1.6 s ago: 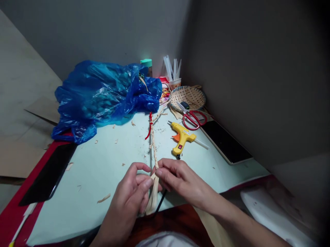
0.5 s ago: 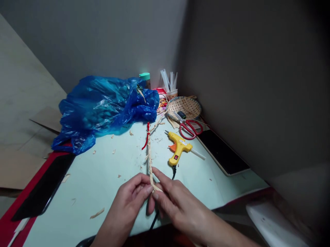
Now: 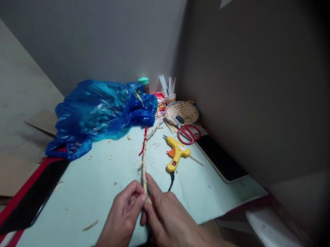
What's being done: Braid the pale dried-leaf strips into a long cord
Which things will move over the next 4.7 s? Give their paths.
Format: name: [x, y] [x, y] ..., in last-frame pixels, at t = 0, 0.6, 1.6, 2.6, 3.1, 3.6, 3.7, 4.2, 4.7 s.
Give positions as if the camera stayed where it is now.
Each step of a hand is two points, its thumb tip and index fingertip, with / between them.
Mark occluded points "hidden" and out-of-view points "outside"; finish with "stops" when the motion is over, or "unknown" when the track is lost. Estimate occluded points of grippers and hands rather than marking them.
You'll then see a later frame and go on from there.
braided dried-leaf cord: [144, 159] [147, 163] [149, 153] [150, 137] [151, 129] [156, 119] [156, 119] [156, 117] [156, 116]
red pipe cleaner: [145, 140] [145, 140] [146, 142] [147, 140] [147, 135] [148, 131] stops
left hand: [152, 194]/[146, 205] [143, 191]/[148, 196] [154, 137]/[154, 133] [153, 129]/[152, 129] unknown
right hand: [143, 209]/[141, 173] [147, 201]/[140, 186] [161, 131]/[160, 133] [147, 115]/[149, 114] [152, 109]/[154, 107] [158, 103]/[158, 103] stops

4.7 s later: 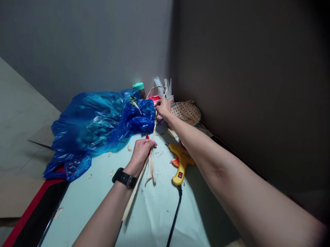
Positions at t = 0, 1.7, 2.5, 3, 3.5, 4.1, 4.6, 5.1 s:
red pipe cleaner: [147, 138] [148, 139] [149, 146] stops
left hand: [154, 144]/[158, 146] [157, 143]/[157, 147] [157, 143]/[153, 149] [157, 141]/[156, 140] [156, 149]/[157, 146] [152, 149]/[149, 149] [151, 155]/[152, 160] [146, 154]/[146, 160]

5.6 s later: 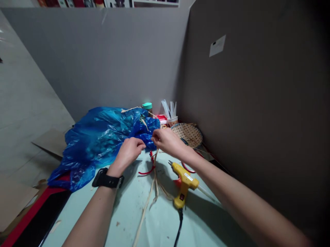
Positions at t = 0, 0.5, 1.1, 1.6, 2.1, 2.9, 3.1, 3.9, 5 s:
bunch of dried-leaf strips: hidden hidden hidden hidden hidden hidden hidden [151, 125] [169, 134]
left hand: [145, 146]/[146, 150] [138, 123]/[137, 119] [142, 120]/[145, 121] [145, 129]/[146, 125] [144, 135]/[141, 129] [143, 139]/[136, 122] [144, 138]/[136, 122] [144, 138]/[136, 122] [164, 126]/[167, 126]
right hand: [153, 140]/[154, 143] [144, 128]/[145, 125] [138, 127]/[139, 126] [140, 123]/[142, 119] [139, 126]/[141, 122] unknown

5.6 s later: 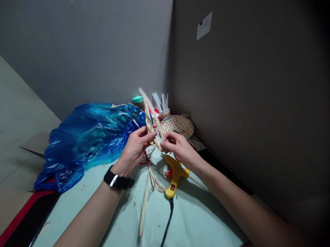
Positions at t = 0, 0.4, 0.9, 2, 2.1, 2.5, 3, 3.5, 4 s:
bunch of dried-leaf strips: [151, 127] [146, 127] [172, 127] [176, 117] [190, 106] [181, 117] [181, 123] [157, 137] [141, 137]
single pale dried-leaf strip: hidden [178, 118] [189, 112] hidden hidden hidden hidden hidden [184, 123]
left hand: [160, 133]/[157, 127] [156, 136]/[155, 131] [158, 136]/[156, 133] [129, 129]/[129, 129] [124, 128]/[124, 128] [132, 132]/[136, 131] [141, 138]/[139, 135] [168, 142]/[164, 146] [151, 136]/[151, 142]
right hand: [161, 143]/[164, 143] [166, 136]/[168, 134] [171, 131]/[170, 133] [175, 127]/[174, 135] [183, 119]/[181, 128] [184, 128]/[183, 131] [182, 132]/[184, 135] [162, 147]/[160, 153] [172, 133]/[171, 134]

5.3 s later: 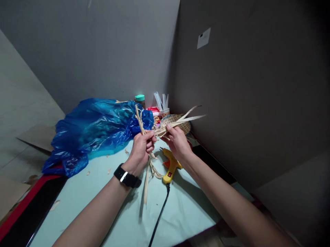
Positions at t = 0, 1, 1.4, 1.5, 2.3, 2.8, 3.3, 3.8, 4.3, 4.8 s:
bunch of dried-leaf strips: [144, 132] [143, 132] [238, 240] [255, 219] [134, 126] [117, 123] [133, 123] [153, 132] [152, 130] [132, 128]
single pale dried-leaf strip: [181, 121] hidden hidden hidden [144, 115] [122, 116] [142, 119] [160, 125] [158, 126] [140, 121]
left hand: [157, 133]/[153, 134] [156, 134]/[151, 140] outside/[250, 233] outside/[249, 212] [154, 120]/[151, 122] [131, 115]/[127, 122] [150, 118]/[145, 122] [169, 126]/[162, 131] [168, 125]/[160, 133] [144, 115]/[139, 120]
right hand: [166, 124]/[166, 127] [187, 110]/[184, 117] unknown

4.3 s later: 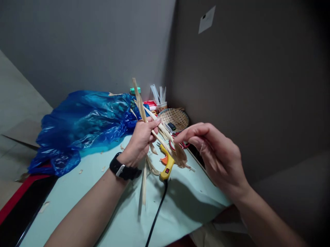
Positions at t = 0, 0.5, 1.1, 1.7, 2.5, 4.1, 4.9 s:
bunch of dried-leaf strips: [148, 125] [126, 122] [134, 118] [136, 118] [147, 123] hidden [177, 118]
single pale dried-leaf strip: [156, 120] [135, 114] [146, 115] [172, 107] [162, 111] [180, 108] [150, 127]
left hand: [166, 119]/[157, 127] [139, 109]/[134, 114] [148, 104]/[147, 111] [141, 107]/[147, 116] [165, 127]/[159, 124] [177, 104]/[177, 106] [154, 132]/[152, 131]
right hand: [188, 139]/[182, 144] [249, 216]/[229, 203] [147, 131]/[150, 135] [170, 111]/[173, 117] [160, 119]/[160, 124] [180, 113]/[180, 116] [153, 132]/[155, 135]

